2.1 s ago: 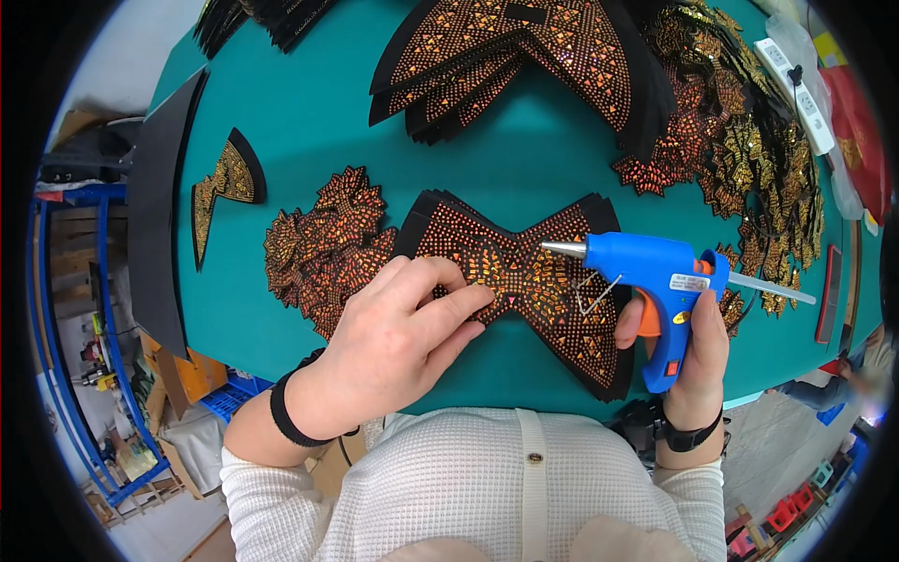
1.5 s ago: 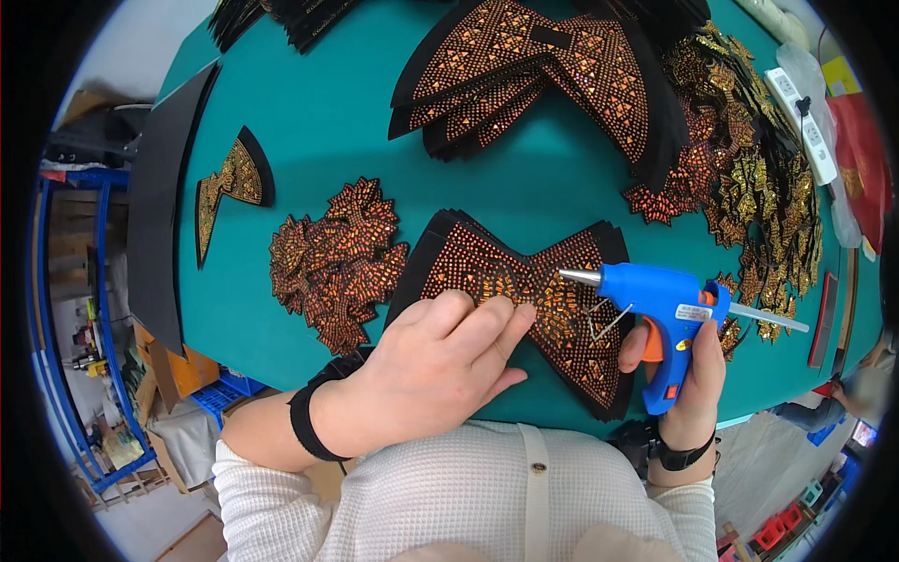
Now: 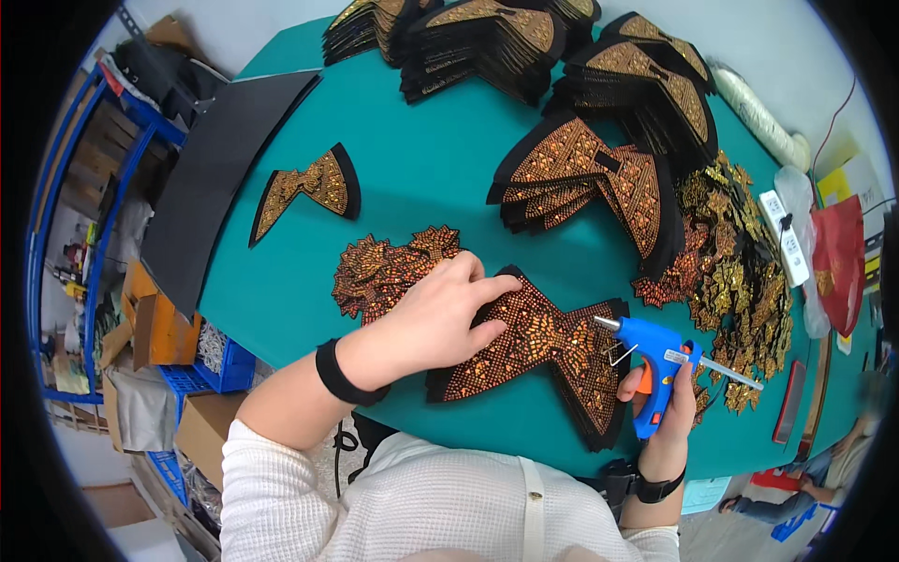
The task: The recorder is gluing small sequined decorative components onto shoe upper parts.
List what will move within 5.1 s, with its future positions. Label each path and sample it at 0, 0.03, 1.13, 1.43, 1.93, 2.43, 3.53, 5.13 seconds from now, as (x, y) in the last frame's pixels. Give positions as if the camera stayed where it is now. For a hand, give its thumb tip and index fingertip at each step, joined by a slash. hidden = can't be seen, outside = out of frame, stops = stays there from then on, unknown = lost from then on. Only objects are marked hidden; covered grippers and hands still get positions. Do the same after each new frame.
blue hot glue gun: (657, 354) (658, 352) (680, 344) (680, 338) (676, 340) (673, 344) (657, 349) (639, 362)
black sequined shoe upper with ornament: (556, 337) (555, 334) (459, 294) (292, 188) (303, 180) stops
small sequined bow ornament: hidden hidden hidden hidden hidden hidden (430, 250) (486, 335)
left hand: (496, 325)/(512, 278) (496, 325)/(512, 277) (386, 250)/(396, 233) (247, 191)/(251, 182) (262, 184)/(265, 175) (264, 190)/(268, 173) (429, 251)/(431, 217) (473, 365)/(472, 290)
right hand: (692, 361)/(643, 352) (692, 361)/(643, 351) (714, 352)/(676, 329) (720, 348)/(671, 350) (715, 346)/(664, 358) (712, 355)/(658, 363) (693, 361)/(643, 350) (658, 383)/(634, 352)

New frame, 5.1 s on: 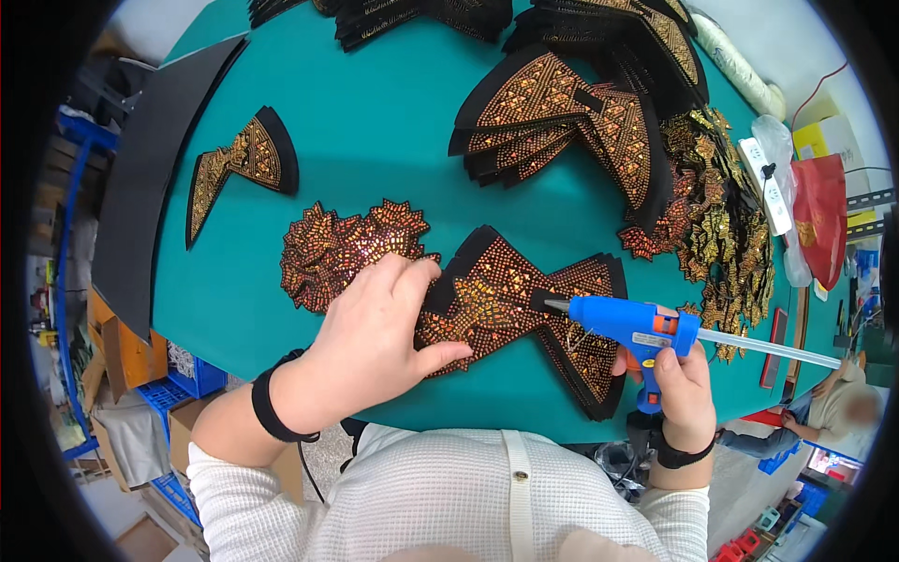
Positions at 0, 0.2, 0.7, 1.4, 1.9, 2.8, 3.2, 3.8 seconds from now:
blue hot glue gun: (639, 327) (630, 317) (627, 316) (637, 322) (619, 326) (640, 307) (634, 314) (676, 289)
small sequined bow ornament: (464, 312) (460, 309) (457, 305) (458, 311) (455, 322) (476, 303) (476, 304) (520, 319)
left hand: (453, 346)/(441, 261) (441, 340)/(437, 274) (416, 324)/(430, 291) (416, 313)/(430, 275) (414, 324)/(420, 298) (441, 302)/(447, 281) (443, 304)/(450, 282) (496, 311)/(506, 290)
right hand: (665, 354)/(630, 314) (654, 346)/(622, 307) (646, 344)/(623, 302) (644, 353)/(632, 312) (619, 363)/(625, 311) (651, 336)/(626, 306) (637, 348)/(628, 309) (714, 294)/(657, 285)

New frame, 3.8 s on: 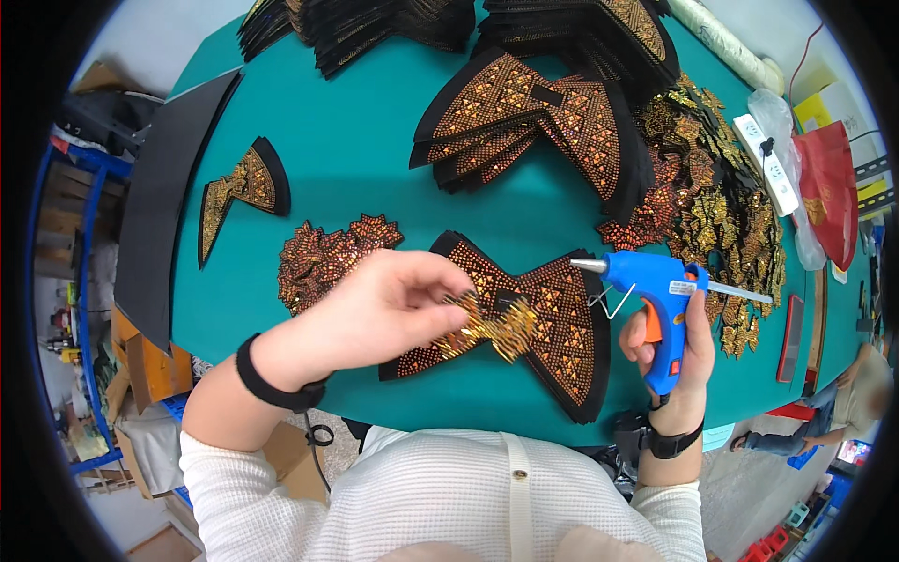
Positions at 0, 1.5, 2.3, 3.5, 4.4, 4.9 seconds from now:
blue hot glue gun: (660, 287) (632, 295) (637, 296) (634, 286) (608, 312) (613, 302)
small sequined bow ornament: (487, 325) (508, 304) stops
left hand: (459, 317)/(470, 297) (497, 292)/(497, 267) (504, 377)/(522, 312) (459, 350)/(479, 302) (470, 339)/(491, 317) (479, 348)/(495, 319)
right hand: (703, 289)/(640, 283) (680, 293)/(618, 290) (685, 297)/(615, 299) (681, 290)/(616, 291) (656, 317)/(584, 303) (661, 309)/(580, 296)

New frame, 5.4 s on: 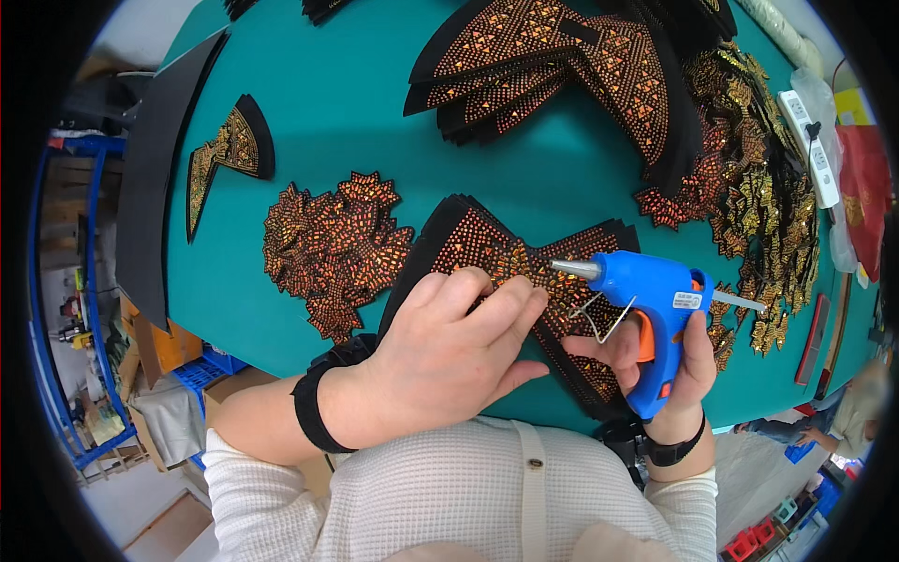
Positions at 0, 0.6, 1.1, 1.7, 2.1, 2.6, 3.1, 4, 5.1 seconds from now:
blue hot glue gun: (657, 292) (659, 287) (667, 287) (673, 287) (688, 276) (692, 283) (687, 279) (708, 264) (728, 264)
black sequined shoe upper: (534, 274) (534, 274) (534, 274) (534, 274) (534, 274) (534, 274) (537, 282) (510, 291) (230, 147)
small sequined bow ornament: (531, 271) (531, 271) (531, 271) (531, 271) (531, 271) (531, 271) (538, 280) (512, 289) (231, 147)
left hand: (519, 372)/(538, 298) (524, 368)/(542, 295) (519, 360)/(548, 290) (432, 286)/(426, 226) (428, 279)/(425, 213) (438, 284)/(441, 207) (454, 356)/(435, 234) (403, 350)/(385, 277) (192, 195)/(198, 182)
right hand: (709, 306)/(624, 286) (712, 295)/(620, 274) (717, 297)/(623, 274) (719, 299)/(626, 284) (725, 296)/(656, 273) (729, 309)/(656, 276) (725, 304)/(657, 278) (747, 294)/(693, 275) (759, 301)/(730, 277)

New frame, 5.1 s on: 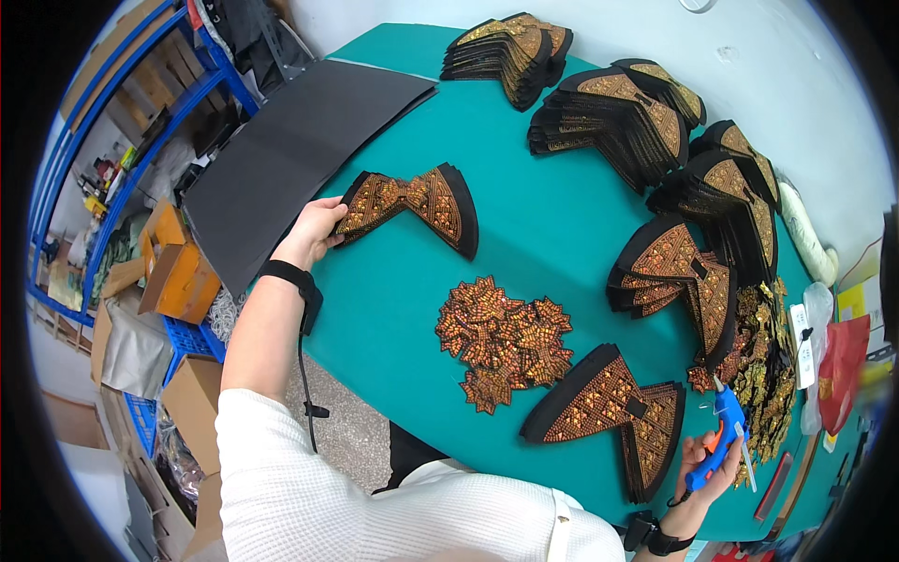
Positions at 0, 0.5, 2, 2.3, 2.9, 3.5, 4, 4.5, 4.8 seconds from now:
blue hot glue gun: (729, 416) (719, 429) (692, 442) (687, 436) (688, 436) (690, 437) (683, 435) (704, 418) (696, 422)
small sequined bow ornament: hidden hidden (551, 412) (554, 411) (556, 412) (559, 411) (559, 410) (616, 425) (625, 414)
left hand: (346, 205)/(354, 197) (411, 249)/(411, 229) (538, 415)/(555, 384) (541, 410)/(561, 376) (544, 411)/(565, 380) (547, 411)/(567, 378) (547, 411)/(566, 378) (611, 417)/(620, 397) (620, 403)/(633, 384)
right hand: (743, 438)/(728, 424) (735, 445)/(714, 430) (717, 455)/(691, 431) (706, 453)/(686, 424) (698, 454)/(686, 423) (701, 456)/(689, 428) (684, 456)/(687, 428) (733, 426)/(695, 416) (723, 427)/(681, 417)

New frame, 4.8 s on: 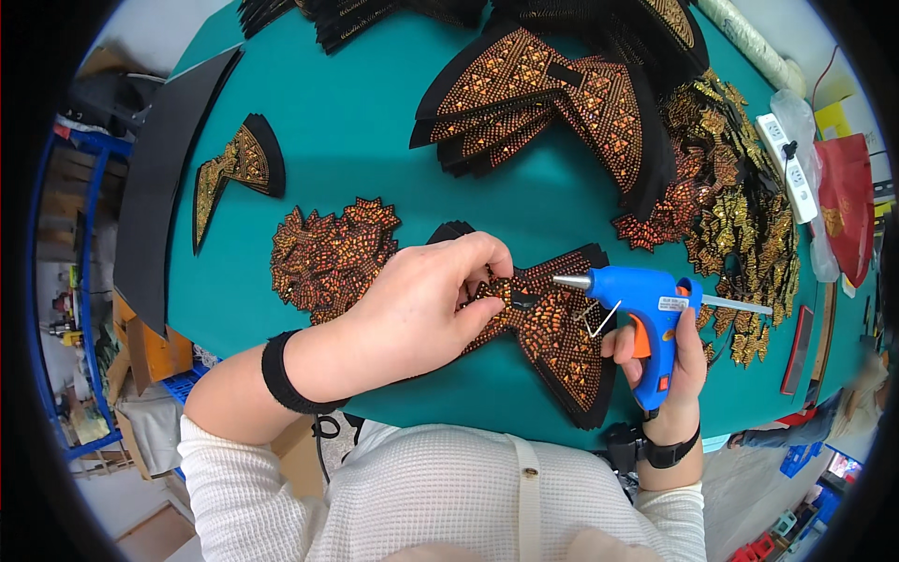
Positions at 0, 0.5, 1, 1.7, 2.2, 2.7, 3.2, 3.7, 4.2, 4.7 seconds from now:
blue hot glue gun: (649, 299) (649, 308) (649, 309) (657, 323) (651, 312) (650, 311) (653, 299) stops
left hand: (493, 303)/(501, 272) (503, 293)/(507, 263) (496, 314)/(515, 271) (502, 387)/(521, 323) (510, 381)/(520, 312) (511, 386)/(521, 314) (510, 387)/(536, 317) (497, 379)/(517, 335) (504, 435)/(538, 381) (491, 413)/(516, 362)
right hand: (694, 301)/(624, 294) (697, 311)/(622, 299) (702, 315)/(620, 306) (708, 322)/(636, 306) (709, 316)/(624, 305) (707, 315)/(623, 305) (699, 299)/(630, 282) stops

